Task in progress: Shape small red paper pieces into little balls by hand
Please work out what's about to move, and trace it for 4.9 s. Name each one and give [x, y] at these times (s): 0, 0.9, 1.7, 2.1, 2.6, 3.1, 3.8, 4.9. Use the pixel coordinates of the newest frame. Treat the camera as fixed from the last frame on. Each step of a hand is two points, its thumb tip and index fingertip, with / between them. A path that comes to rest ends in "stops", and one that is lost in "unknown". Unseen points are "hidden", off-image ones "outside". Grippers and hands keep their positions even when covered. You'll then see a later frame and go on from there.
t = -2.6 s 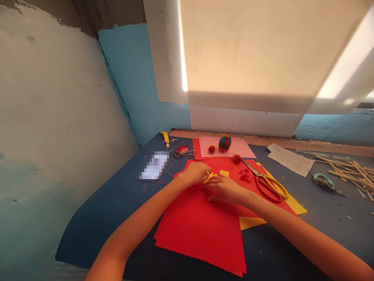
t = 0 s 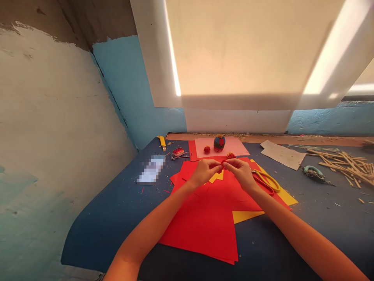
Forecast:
left hand: [225, 166]/[225, 170] [226, 167]/[223, 174] [229, 169]/[227, 178] [225, 161]/[231, 168] [223, 161]/[225, 171] [222, 164]/[224, 171] [220, 166]/[220, 170] [223, 169]/[224, 172]
right hand: [224, 163]/[223, 165] [227, 158]/[228, 163] [230, 161]/[233, 169] [230, 159]/[226, 165] [226, 161]/[225, 166] [226, 167]/[222, 167] [223, 170]/[219, 171] [223, 167]/[225, 171]

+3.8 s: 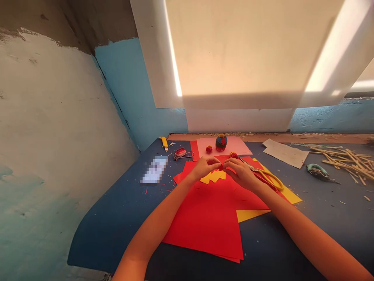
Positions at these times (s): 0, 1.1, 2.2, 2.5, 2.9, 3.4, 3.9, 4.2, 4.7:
small red paper piece: [222, 165] [226, 168] [230, 158] [236, 159] [237, 159] [235, 160] [226, 165] stops
left hand: [223, 165]/[223, 169] [226, 168]/[226, 172] [202, 156]/[202, 154] [156, 168]/[144, 162] [152, 177]/[149, 171] [151, 181]/[149, 171] unknown
right hand: [225, 169]/[222, 171] [225, 166]/[228, 171] [233, 158]/[233, 160] [238, 157]/[239, 160] [238, 158]/[239, 159] [236, 159]/[237, 160] [230, 163]/[231, 165] [231, 162]/[232, 166] [228, 165]/[230, 163]

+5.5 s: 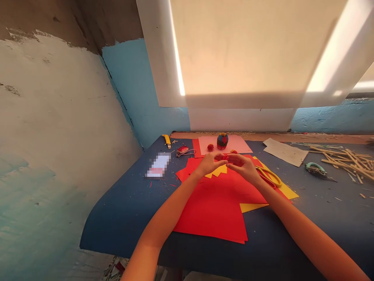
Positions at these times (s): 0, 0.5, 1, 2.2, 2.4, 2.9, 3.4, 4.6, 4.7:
right hand: [227, 164]/[226, 158] [230, 162]/[227, 161] [229, 164]/[227, 162] [230, 162]/[227, 159] [230, 160]/[231, 152] [230, 163]/[226, 157] [228, 160]/[228, 162] [229, 159]/[230, 160] [230, 159]/[231, 160]

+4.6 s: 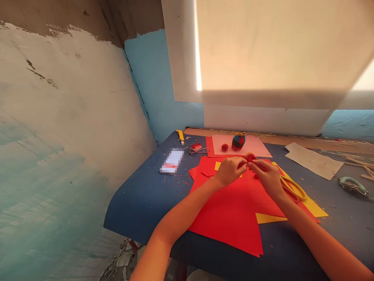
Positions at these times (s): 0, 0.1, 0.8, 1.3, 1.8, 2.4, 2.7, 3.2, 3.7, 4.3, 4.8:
small red paper piece: [248, 163] [247, 162] [245, 168] [237, 169] [240, 162] [241, 163] [242, 164] [244, 171] [244, 171] [245, 171] [245, 174]
left hand: [246, 165]/[246, 168] [246, 165]/[246, 169] [243, 168]/[244, 170] [238, 164]/[238, 168] [240, 164]/[239, 160] [241, 166]/[240, 169] [241, 166]/[240, 169] [242, 171]/[244, 175] [241, 170]/[246, 175] [244, 169]/[247, 175] [244, 173]/[243, 176]
right hand: [248, 164]/[248, 164] [249, 163]/[249, 165] [247, 170]/[246, 170] [242, 169]/[236, 170] [241, 166]/[241, 165] [243, 167]/[244, 164] [243, 167]/[244, 162] [246, 169]/[244, 171] [247, 171]/[243, 172] [247, 169]/[245, 173] [245, 173]/[246, 175]

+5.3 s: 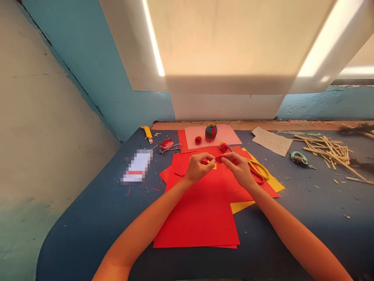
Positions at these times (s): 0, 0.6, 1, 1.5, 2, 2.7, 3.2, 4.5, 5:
right hand: [222, 159]/[221, 160] [220, 162]/[222, 157] [220, 162]/[222, 156] [220, 162]/[224, 157] [221, 161]/[224, 157] [219, 165]/[219, 160] [219, 164]/[218, 167] [219, 164]/[217, 164] [220, 164]/[215, 164]

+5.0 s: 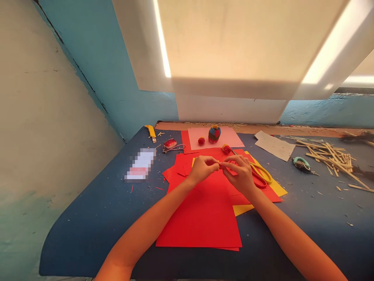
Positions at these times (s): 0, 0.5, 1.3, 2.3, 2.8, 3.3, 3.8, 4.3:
right hand: [224, 166]/[219, 165] [223, 167]/[216, 162] [223, 164]/[222, 163] [223, 166]/[223, 171] [223, 168]/[222, 172] [223, 166]/[221, 165] [225, 166]/[221, 166] [222, 169]/[215, 167]

